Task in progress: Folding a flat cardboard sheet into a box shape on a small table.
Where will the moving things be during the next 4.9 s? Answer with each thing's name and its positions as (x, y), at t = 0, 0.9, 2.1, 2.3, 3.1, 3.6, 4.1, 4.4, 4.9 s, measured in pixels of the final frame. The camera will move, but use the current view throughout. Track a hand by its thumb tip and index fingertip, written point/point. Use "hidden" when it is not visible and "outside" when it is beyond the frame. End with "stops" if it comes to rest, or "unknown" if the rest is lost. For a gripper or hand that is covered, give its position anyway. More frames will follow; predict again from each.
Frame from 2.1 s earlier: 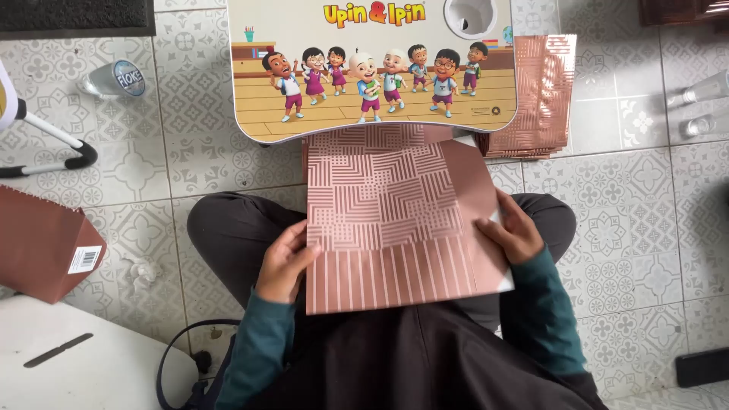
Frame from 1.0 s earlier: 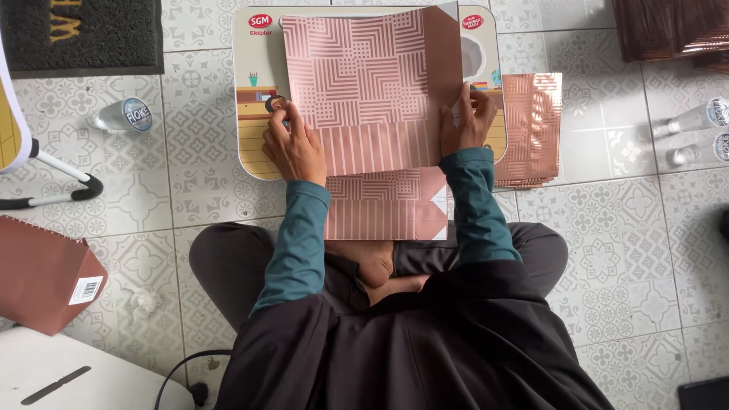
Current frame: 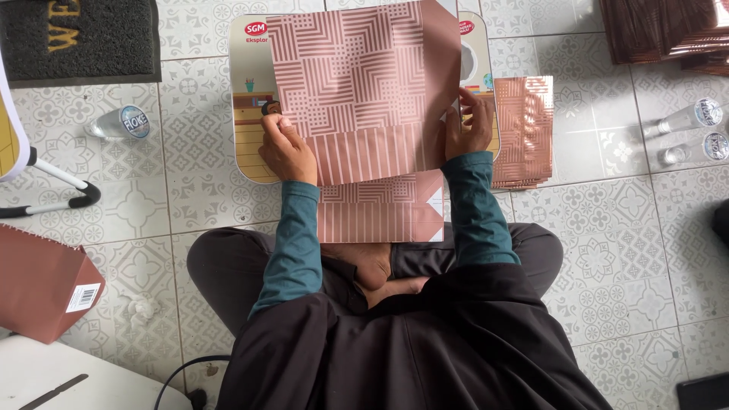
left hand: (282, 122)/(284, 121) (276, 109)/(278, 120) (315, 127)/(307, 97) (348, 134)/(342, 106) (349, 144)/(343, 117) stops
right hand: (453, 107)/(462, 88) (477, 83)/(462, 91) (438, 107)/(463, 86) (438, 110)/(462, 86) (397, 155)/(394, 142) (369, 159)/(363, 143) (386, 160)/(377, 145) (421, 158)/(413, 144) (458, 152)/(455, 142)

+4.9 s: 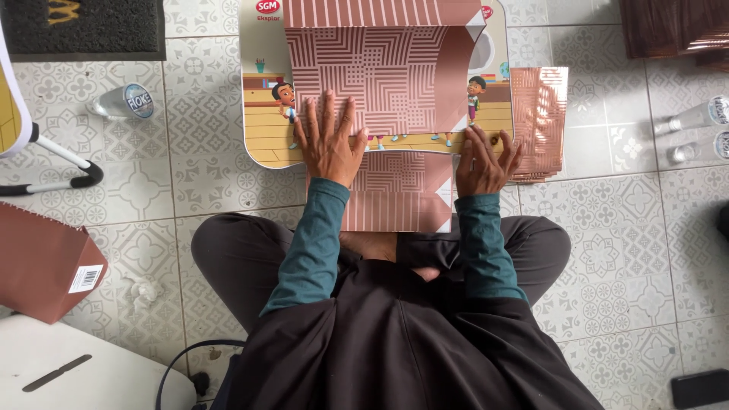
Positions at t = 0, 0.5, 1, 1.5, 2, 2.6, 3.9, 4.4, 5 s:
pink patterned cardboard sheet: (380, 72) (385, 76) (378, 70) (378, 70) (379, 74) (378, 74) (381, 72) (376, 72) (371, 109)
left hand: (363, 130)/(351, 99) (345, 123)/(355, 109) (332, 140)/(340, 120) (336, 132)/(334, 137) (330, 153)/(333, 146) (343, 119)/(364, 109) (351, 126)/(363, 100) (350, 127)/(360, 107) (367, 112)/(382, 90)
right hand: (469, 141)/(467, 130) (437, 139)/(445, 131) (378, 139)/(376, 122) (378, 143)/(372, 126) (376, 154)/(378, 133) (371, 153)/(370, 137) (357, 148)/(352, 137) (467, 130)/(473, 123) (391, 168)/(381, 164)

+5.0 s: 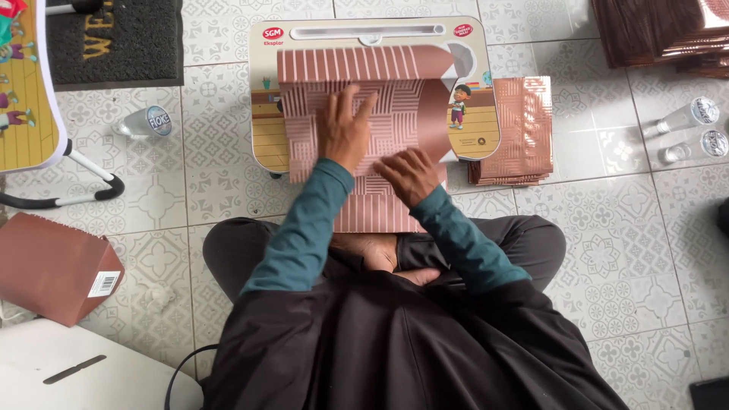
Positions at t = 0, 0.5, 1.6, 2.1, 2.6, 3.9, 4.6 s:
pink patterned cardboard sheet: (364, 114) (359, 138) (352, 135) (354, 136) (355, 136) (356, 134) (357, 130)
left hand: (362, 118)/(374, 97) (380, 131)/(373, 102) (384, 131)/(374, 101) (379, 133)/(373, 103) (385, 132)/(374, 101) (378, 134)/(374, 105) (358, 111)/(351, 86)
right hand: (385, 167)/(376, 164) (372, 197)/(374, 190) (383, 78)/(380, 70) (427, 80)/(426, 69) (377, 85)/(375, 76) (352, 86)/(344, 77) (376, 66)/(373, 66)

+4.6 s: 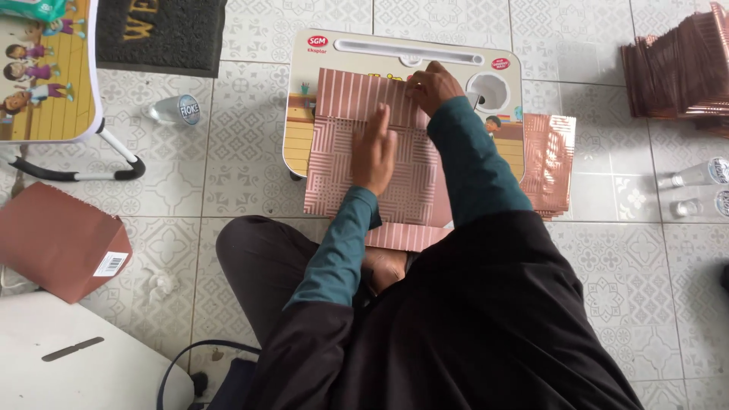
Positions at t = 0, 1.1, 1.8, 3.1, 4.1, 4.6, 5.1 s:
pink patterned cardboard sheet: (385, 148) (398, 155) (397, 125) (400, 127) (399, 133) (403, 134) (396, 134)
left hand: (391, 132)/(387, 106) (344, 173)/(356, 156) (353, 134)/(338, 111) (369, 134)/(353, 108) (380, 136)/(370, 108) stops
right hand: (412, 90)/(408, 88) (449, 177)/(471, 167) (437, 132)/(476, 109) (433, 132)/(461, 110) (425, 128)/(413, 117) (392, 113)/(377, 90) (368, 83)/(369, 60)

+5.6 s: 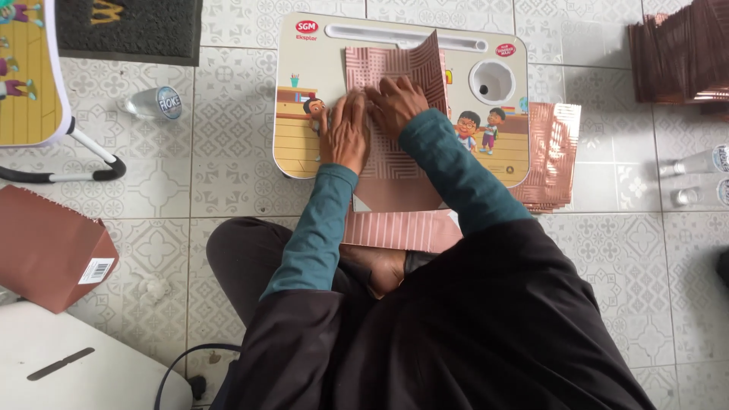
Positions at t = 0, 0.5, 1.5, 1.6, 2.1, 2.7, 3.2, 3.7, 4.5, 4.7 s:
left hand: (362, 120)/(361, 94) (370, 119)/(366, 96) (374, 109)/(372, 87) (371, 114)/(373, 95) (387, 116)/(384, 113) (408, 127)/(412, 96) (414, 134)/(413, 98) (416, 136)/(414, 98) (407, 126)/(410, 96) (407, 129)/(411, 97)
right hand: (369, 108)/(368, 88) (376, 175)/(373, 155) (379, 188)/(368, 173) (396, 193)/(371, 177) (378, 199)/(366, 187) (406, 128)/(411, 102) (418, 126)/(419, 96) (420, 80)/(424, 56) (421, 147)/(419, 129) (422, 167)/(419, 147)

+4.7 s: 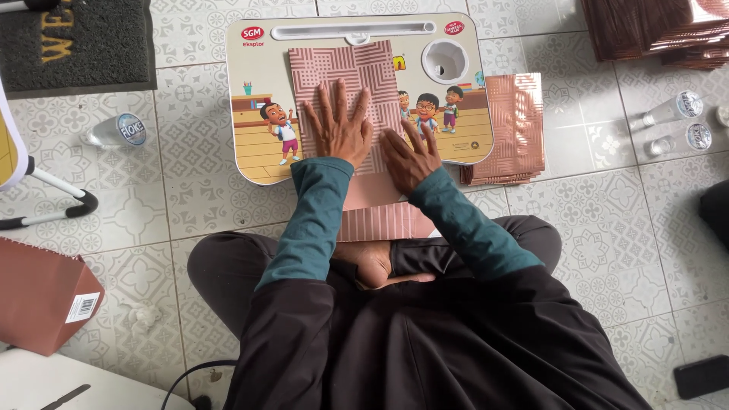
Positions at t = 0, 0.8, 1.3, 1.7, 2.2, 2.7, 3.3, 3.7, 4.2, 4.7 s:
pink patterned cardboard sheet: (351, 128) (354, 120) (356, 76) (347, 66) (350, 62) (350, 63) (350, 57) (354, 64) (348, 73) (347, 161)
left hand: (366, 122)/(365, 89) (317, 182)/(294, 179) (313, 150)/(302, 136) (327, 109)/(332, 74) (361, 98)/(379, 81) (362, 100)/(379, 81) (326, 84)/(337, 67) (329, 85)/(339, 66) (319, 87)/(316, 69) (327, 179)/(320, 163)
right hand: (387, 156)/(381, 137) (394, 196)/(379, 155) (393, 165)/(380, 133) (386, 141)/(373, 105) (390, 115)/(383, 104) (405, 157)/(389, 140) (332, 109)/(325, 103) (341, 151)/(331, 139) (434, 104)/(419, 74) (397, 225)/(390, 152)

